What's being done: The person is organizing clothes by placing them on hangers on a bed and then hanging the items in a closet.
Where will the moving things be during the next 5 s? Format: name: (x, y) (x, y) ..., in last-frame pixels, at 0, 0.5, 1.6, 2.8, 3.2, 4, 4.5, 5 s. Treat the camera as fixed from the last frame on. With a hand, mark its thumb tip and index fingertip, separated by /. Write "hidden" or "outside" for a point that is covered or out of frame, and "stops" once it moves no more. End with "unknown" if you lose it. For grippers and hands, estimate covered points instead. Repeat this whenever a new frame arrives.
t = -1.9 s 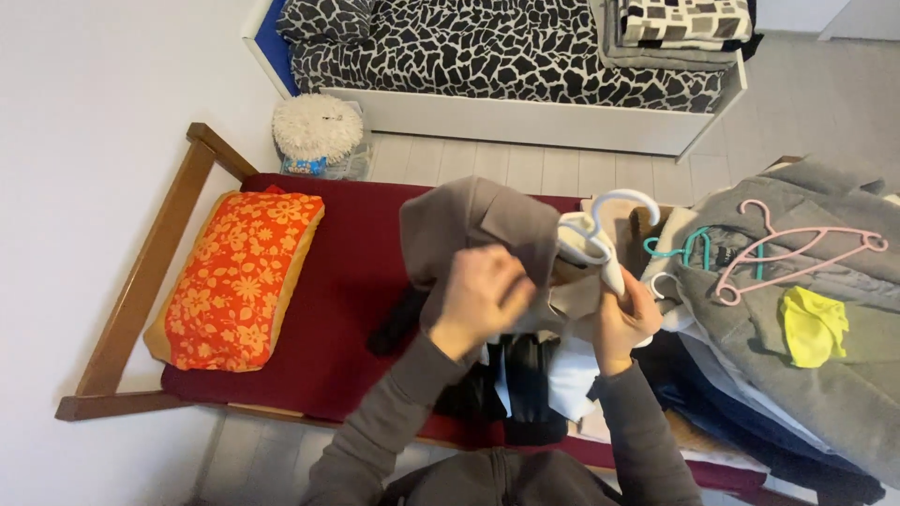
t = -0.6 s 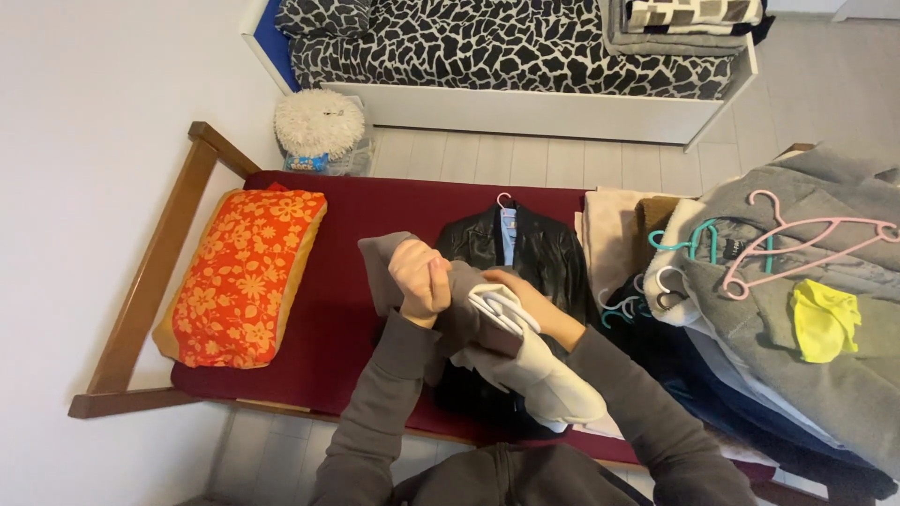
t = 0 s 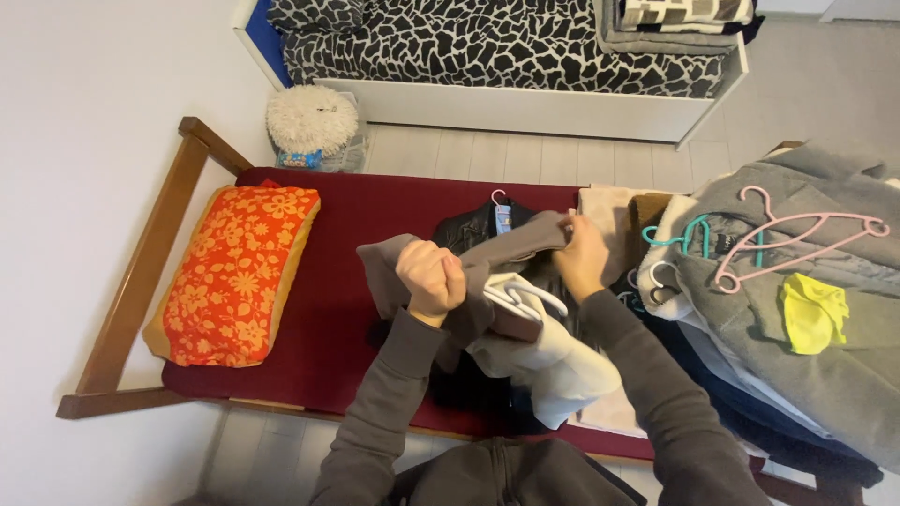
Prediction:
taupe blazer layered over a white garment on a white hanger: (485, 295) (500, 256) (477, 289) (556, 272) (555, 257) (559, 286) (539, 318) (540, 321)
left hand: (446, 255)/(453, 276) (399, 224)/(414, 241) (395, 217)/(420, 235) (533, 271)/(525, 276) (541, 304)/(529, 304) (508, 237)/(510, 249) (554, 237)/(552, 243) (506, 251)/(505, 238)
right hand: (563, 243)/(562, 227) (719, 191)/(721, 178) (547, 293)/(569, 246) (611, 236)/(627, 234) (632, 227)/(649, 230) (614, 253)/(620, 242) (582, 280)/(587, 269) (580, 287)/(584, 265)

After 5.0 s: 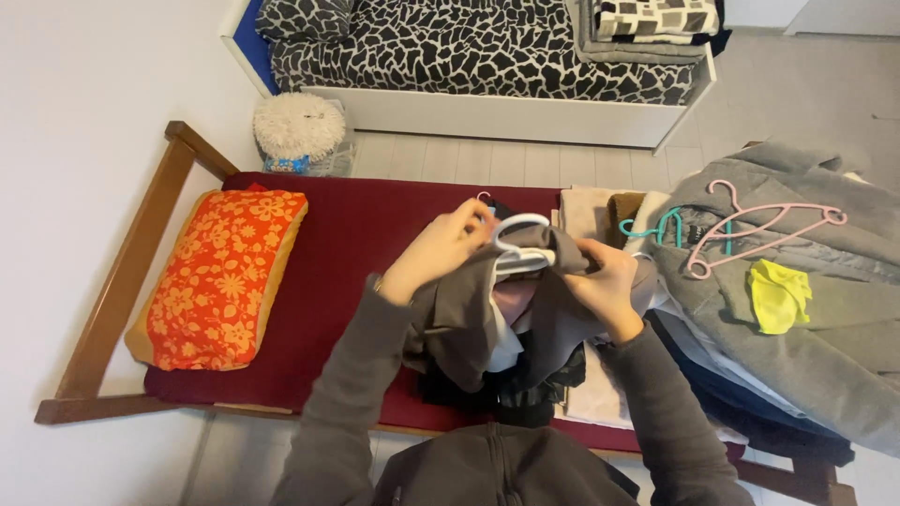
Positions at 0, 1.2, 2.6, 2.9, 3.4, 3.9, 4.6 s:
taupe blazer layered over a white garment on a white hanger: (527, 302) (517, 280) outside outside outside outside outside
left hand: (494, 234)/(493, 223) (503, 225)/(489, 209) outside outside outside outside outside
right hand: (564, 271)/(567, 249) (570, 255)/(580, 238) outside outside outside outside outside

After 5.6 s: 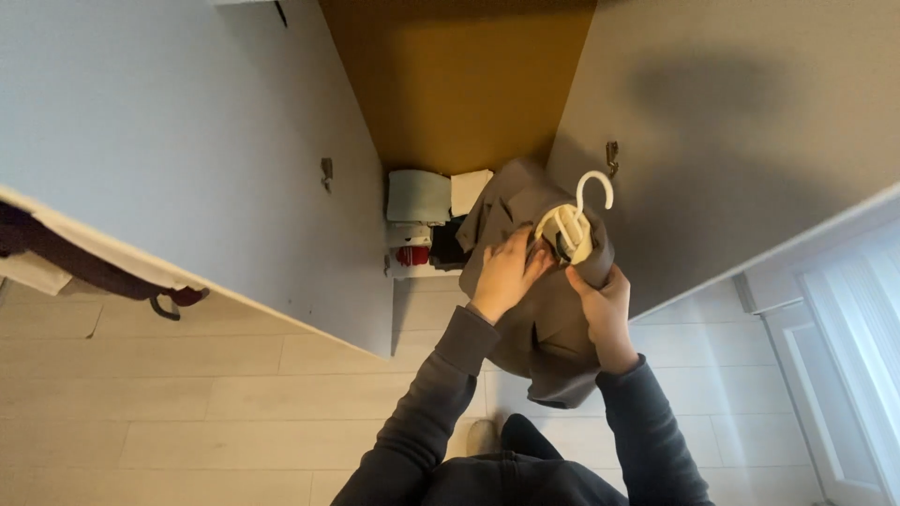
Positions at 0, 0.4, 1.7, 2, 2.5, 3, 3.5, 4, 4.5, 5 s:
taupe blazer layered over a white garment on a white hanger: (541, 288) (557, 237) (573, 117) (578, 120) (577, 116) (577, 116) (577, 116) (577, 116) (577, 116) hidden
left hand: (542, 251)/(530, 227) (549, 180)/(544, 167) (531, 120)/(531, 102) (526, 110)/(526, 91) (520, 96)/(519, 72) (528, 138)/(523, 110) (505, 217)/(495, 188) (438, 318)/(413, 298) outside outside
right hand: (564, 265)/(583, 259) (561, 170)/(579, 162) outside (611, 36)/(626, 24) (540, 92)/(553, 75) (546, 140)/(558, 114) (527, 212)/(528, 184) (460, 307)/(447, 277) outside outside

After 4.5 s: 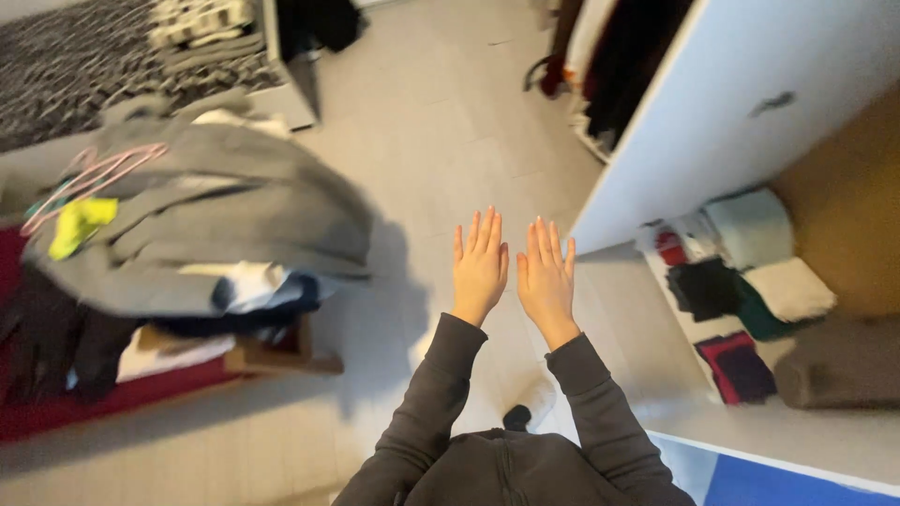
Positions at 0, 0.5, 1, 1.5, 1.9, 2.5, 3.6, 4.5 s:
left hand: (505, 247)/(499, 215) (302, 339)/(281, 318) (145, 407)/(112, 400) (2, 381)/outside outside outside outside (1, 272)/outside
right hand: (520, 255)/(530, 227) (317, 336)/(316, 303) (167, 381)/(150, 356) (32, 354)/(17, 332) outside outside outside (125, 227)/(135, 211)

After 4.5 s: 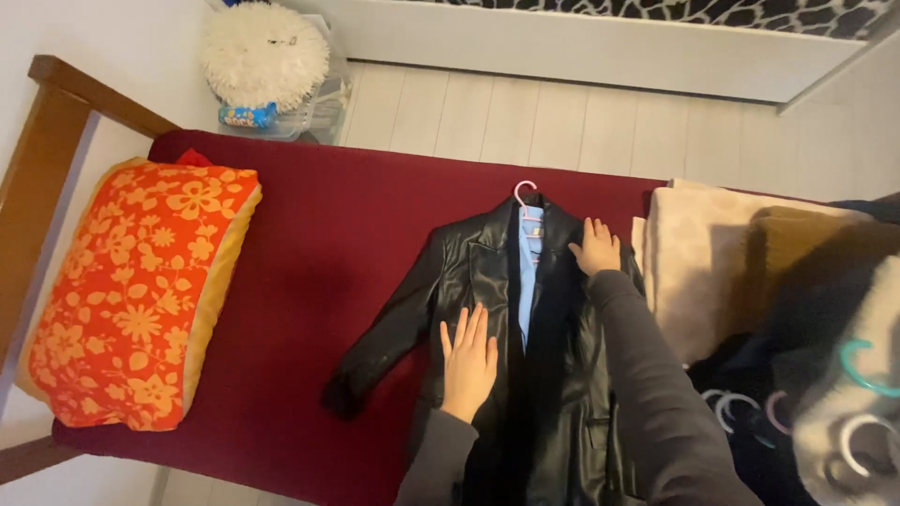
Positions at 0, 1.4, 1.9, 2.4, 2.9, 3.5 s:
black leather jacket with light blue inner layer: (527, 351) (534, 441) outside (552, 484) (554, 454) (563, 455)
small pink plastic hanger: (529, 214) (515, 318) (523, 402) (531, 373) (526, 341) (540, 344)
left hand: (495, 339)/(487, 310) (497, 354)/(430, 322) (424, 378)/(449, 361) (437, 379)/(451, 356) (473, 367)/(474, 362) (438, 391)/(444, 386)
right hand: (571, 244)/(589, 219) (567, 386)/(575, 336) outside/(653, 497) (640, 435)/(638, 407) (631, 359)/(617, 328) (663, 382)/(663, 349)

